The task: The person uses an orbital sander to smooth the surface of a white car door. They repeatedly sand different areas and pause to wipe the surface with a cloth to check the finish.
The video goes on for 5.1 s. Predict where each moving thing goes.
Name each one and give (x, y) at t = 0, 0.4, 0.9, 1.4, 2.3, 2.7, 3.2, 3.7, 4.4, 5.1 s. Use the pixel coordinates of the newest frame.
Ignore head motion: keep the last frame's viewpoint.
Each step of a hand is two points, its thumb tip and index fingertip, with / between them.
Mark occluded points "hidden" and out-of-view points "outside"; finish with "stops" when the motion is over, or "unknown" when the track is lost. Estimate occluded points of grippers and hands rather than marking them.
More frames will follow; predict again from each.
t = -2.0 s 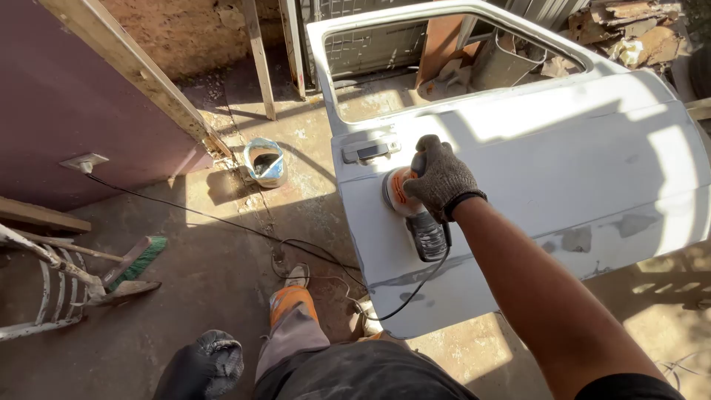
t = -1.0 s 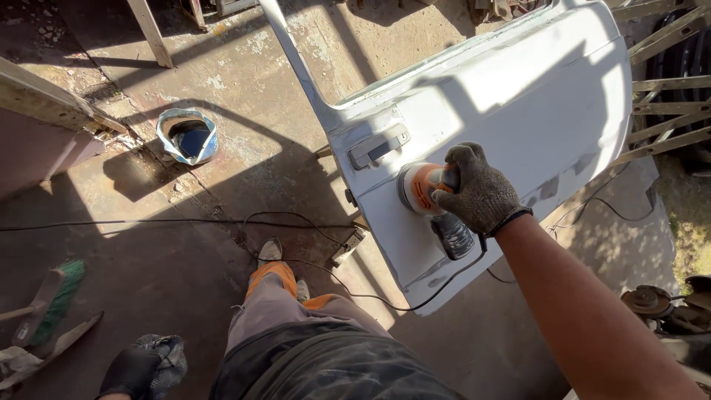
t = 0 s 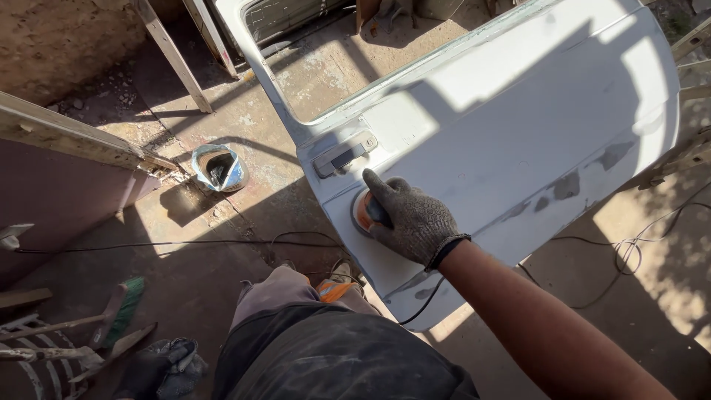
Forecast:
orange orbital sander: (373, 213) (403, 176) (389, 164) (397, 165) (401, 170) (406, 187) (411, 189) (366, 185) (391, 171) (341, 191)
crumpled grey cloth: (182, 368) (190, 303) (187, 257) (203, 248) (184, 259) (190, 278) (201, 259) (187, 284) (247, 224) (240, 188)
left hand: (186, 333)/(190, 340) (200, 293)/(185, 303) (200, 259)/(180, 249) (212, 250)/(199, 240) (193, 255)/(189, 252) (201, 275)/(198, 266) (208, 260)/(200, 251) (199, 279)/(195, 273) (254, 232)/(251, 209) (297, 206)/(303, 171)
right hand: (374, 225)/(369, 168) (399, 169)/(412, 121) (390, 159)/(411, 120) (399, 148)/(442, 132) (400, 173)/(426, 131) (409, 188)/(433, 147) (411, 188)/(440, 149) (372, 192)/(384, 147) (385, 167)/(410, 128) (339, 194)/(360, 159)

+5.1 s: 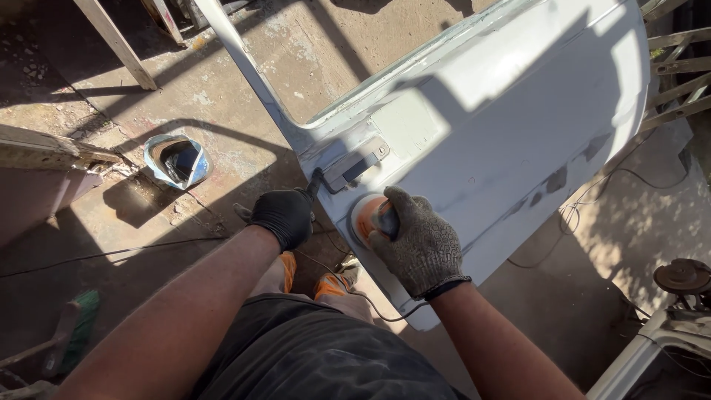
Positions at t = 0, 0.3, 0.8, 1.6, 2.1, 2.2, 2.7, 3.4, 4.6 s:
orange orbital sander: (375, 220) (420, 196) (394, 210) (434, 183) (434, 190) (435, 192) (432, 208) (386, 227) (394, 224)
left hand: (314, 230)/(314, 188) (310, 228)/(312, 186) (310, 227)/(316, 184) (306, 223)/(320, 177) (304, 222)/(322, 174) (305, 220)/(323, 171) (302, 221)/(324, 169) (306, 223)/(323, 174) (304, 226)/(324, 170)
right hand: (375, 226)/(392, 182) (414, 193)/(436, 156) (390, 214)/(409, 170) (430, 175)/(455, 131) (429, 184)/(453, 140) (428, 193)/(449, 147) (427, 213)/(451, 164) (388, 237)/(405, 181) (395, 240)/(408, 187)

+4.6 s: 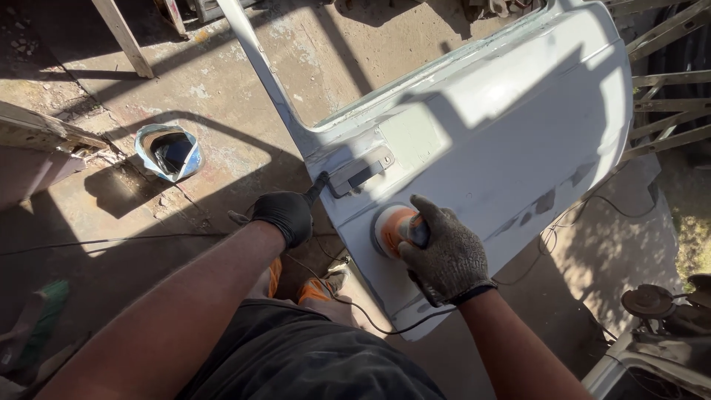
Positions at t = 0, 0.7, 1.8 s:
orange orbital sander: (400, 232) (386, 232) (417, 215)
right hand: (400, 248)/(416, 197) (391, 256)/(393, 203) (415, 208)/(445, 174)

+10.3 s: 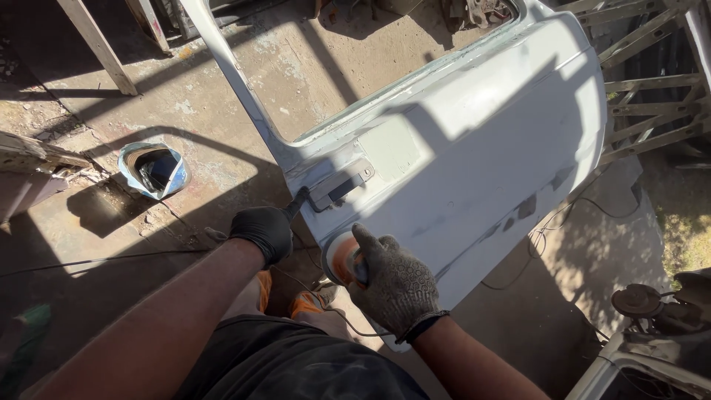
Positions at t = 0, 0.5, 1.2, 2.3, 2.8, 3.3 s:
orange orbital sander: (347, 260) (376, 255) (396, 235) (408, 219) (449, 340) outside
crumpled grey cloth: hidden (219, 236) (221, 246) (219, 238) (271, 264) (218, 296)
right hand: (354, 280)/(365, 217) (386, 278)/(390, 219) (387, 238)/(402, 190) (408, 214)/(431, 190) unknown

